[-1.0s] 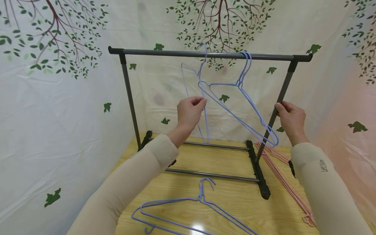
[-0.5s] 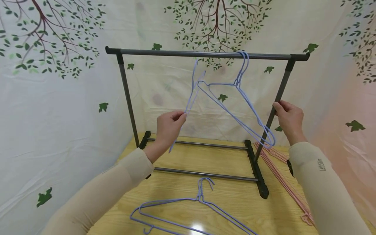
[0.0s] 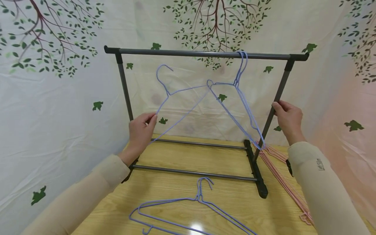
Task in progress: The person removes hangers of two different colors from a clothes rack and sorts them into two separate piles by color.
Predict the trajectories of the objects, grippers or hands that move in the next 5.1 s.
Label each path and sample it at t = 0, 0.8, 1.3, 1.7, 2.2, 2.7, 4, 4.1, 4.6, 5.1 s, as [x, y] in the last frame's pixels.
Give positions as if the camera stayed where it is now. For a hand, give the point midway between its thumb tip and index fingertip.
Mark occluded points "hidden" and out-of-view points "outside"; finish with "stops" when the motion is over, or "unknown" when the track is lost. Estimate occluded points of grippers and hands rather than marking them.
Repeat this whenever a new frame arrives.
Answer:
blue wire hanger: [173, 110] [176, 150] [194, 183] [199, 205] [198, 210] [197, 212] stops
left hand: [158, 116] [158, 146] [175, 172] [180, 190] [181, 196] [180, 198] [227, 123] [235, 117] [249, 107] [252, 108]

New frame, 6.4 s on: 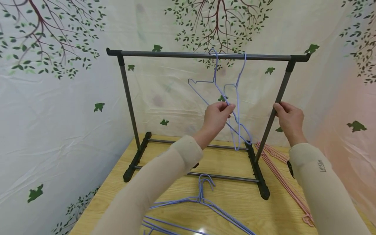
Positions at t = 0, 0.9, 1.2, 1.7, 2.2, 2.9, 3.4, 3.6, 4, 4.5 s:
blue notched wire hanger: [217, 102] [187, 98] [178, 102] [170, 111] [167, 133] [187, 180] [198, 210] [198, 214] stops
left hand: [234, 108] [198, 108] [186, 114] [161, 124] [145, 135] [163, 170] [177, 195] [178, 200] [177, 198] [182, 185]

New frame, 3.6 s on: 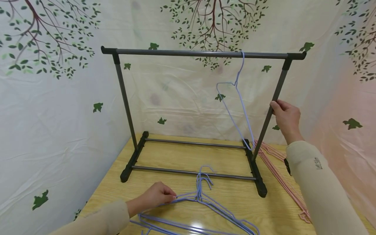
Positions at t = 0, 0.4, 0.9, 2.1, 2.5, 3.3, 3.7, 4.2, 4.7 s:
blue wire hanger: [235, 108] [235, 108] [235, 108] [235, 108] [235, 108] [231, 109] [226, 107] [221, 104] [219, 100]
left hand: [177, 198] [176, 196] [181, 183] [237, 103] [248, 104] [240, 111] [230, 105] [218, 102] [209, 101]

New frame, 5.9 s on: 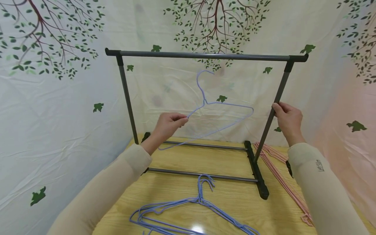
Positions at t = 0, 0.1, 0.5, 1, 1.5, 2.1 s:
blue wire hanger: [206, 120] [205, 125] [204, 151] [204, 185] [198, 208] [198, 213]
left hand: [189, 119] [188, 123] [185, 144] [182, 172] [178, 191] [180, 197]

